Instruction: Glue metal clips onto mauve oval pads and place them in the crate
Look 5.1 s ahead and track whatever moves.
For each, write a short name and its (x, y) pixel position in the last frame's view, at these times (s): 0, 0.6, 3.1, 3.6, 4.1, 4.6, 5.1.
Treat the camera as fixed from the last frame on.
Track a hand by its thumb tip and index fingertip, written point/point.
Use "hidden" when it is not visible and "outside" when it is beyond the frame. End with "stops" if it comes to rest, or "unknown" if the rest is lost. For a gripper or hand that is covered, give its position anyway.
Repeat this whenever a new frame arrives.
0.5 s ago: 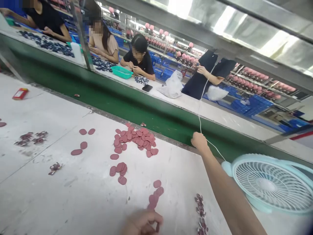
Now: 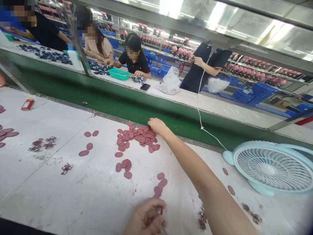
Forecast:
mauve oval pad: hidden (160, 213) outside outside outside outside outside
metal clip: (149, 122) (194, 173) hidden hidden hidden hidden hidden
right hand: (148, 129)/(148, 125) (195, 178)/(194, 175) unknown

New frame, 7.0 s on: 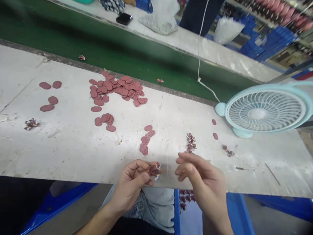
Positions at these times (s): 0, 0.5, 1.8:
mauve oval pad: (153, 171) (144, 162) (135, 165)
metal clip: (156, 171) (148, 161) (137, 165)
metal clip: (82, 57) (82, 57) (118, 43)
left hand: (150, 173)/(148, 171) (141, 162)/(142, 157) (128, 167)/(131, 160)
right hand: (182, 161)/(178, 155) (161, 83)/(163, 79) (120, 62)/(123, 58)

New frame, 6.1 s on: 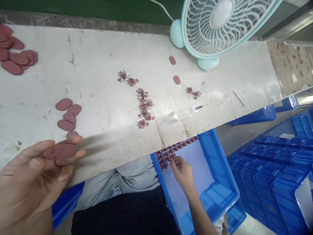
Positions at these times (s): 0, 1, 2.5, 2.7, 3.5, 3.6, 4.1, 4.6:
translucent glue bottle: (184, 113) (177, 157) (171, 169) (175, 152) (182, 110) stops
mauve oval pad: (55, 153) (113, 170) (111, 170) (110, 170) (94, 171) (93, 171) (93, 173) (97, 175)
metal clip: hidden hidden hidden hidden (136, 124) (133, 130) (147, 137) (156, 141)
mauve oval pad: (67, 151) outside stops
left hand: (52, 152)/(52, 143) (109, 175)/(115, 158) (106, 175)/(113, 157) (106, 175)/(113, 158) (88, 174)/(99, 158) (87, 174)/(98, 158) (88, 175)/(99, 160) (94, 179)/(101, 164)
right hand: (172, 159)/(173, 161) (146, 174)/(144, 154) (139, 185)/(137, 157) unknown

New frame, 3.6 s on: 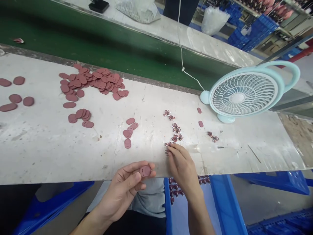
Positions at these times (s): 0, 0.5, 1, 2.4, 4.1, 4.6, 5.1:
mauve oval pad: (145, 171) (144, 173) (147, 176) (155, 179) (177, 201) (177, 201) hidden
metal clip: (168, 151) (175, 160) (182, 166) (158, 176) (177, 200) (178, 199) hidden
mauve oval pad: (128, 144) (128, 144) (128, 144) (128, 144) hidden (122, 155) (151, 179)
left hand: (143, 172)/(148, 164) (143, 173)/(147, 165) (145, 177)/(150, 168) (151, 184)/(149, 185) unknown
right hand: (172, 154)/(167, 146) (180, 167)/(173, 158) (183, 169)/(180, 166) (158, 182)/(159, 177) (177, 203)/(178, 200) (179, 199)/(180, 201) (223, 158)/(205, 148)

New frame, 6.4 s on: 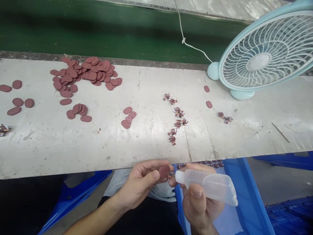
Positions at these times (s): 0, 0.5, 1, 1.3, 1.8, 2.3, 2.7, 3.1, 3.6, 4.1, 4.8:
translucent glue bottle: hidden (210, 185) (210, 150) (210, 138) (215, 137) stops
mauve oval pad: (164, 171) (165, 170) (164, 169) (159, 167) (150, 163) (151, 162) (157, 166) (156, 165) (160, 164) (161, 163) (203, 187)
metal clip: (173, 142) (173, 142) (173, 142) (173, 142) (170, 140) (178, 155) (161, 164) (160, 163) (163, 162) (168, 163) (202, 185)
left hand: (161, 171)/(167, 163) (161, 170)/(167, 162) (160, 169)/(167, 161) (157, 166)/(163, 158) (148, 161)/(155, 155) (151, 163)/(155, 153) (156, 170)/(158, 157) (155, 168)/(155, 170) (156, 167)/(156, 170) (156, 165)/(157, 164) (127, 131)/(116, 130)

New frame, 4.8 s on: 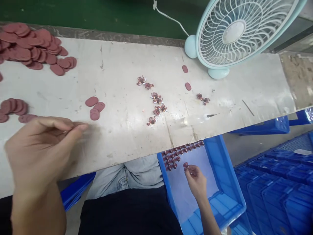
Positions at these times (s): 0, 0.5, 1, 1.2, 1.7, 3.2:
translucent glue bottle: (194, 119) (194, 119) (194, 119) (194, 119) (192, 119) (174, 164)
mauve oval pad: (187, 167) (181, 167) (180, 166) (179, 166) (179, 166) hidden
metal clip: (186, 165) (180, 165) (180, 164) (179, 165) (179, 165) hidden
mauve oval pad: (81, 125) (75, 130) (67, 135) (90, 144) (129, 197) (147, 174)
right hand: (185, 167)/(187, 167) (179, 166)/(181, 165) (180, 163)/(182, 164) (191, 159)/(191, 162) (205, 115)/(196, 111) (185, 157)/(160, 159)

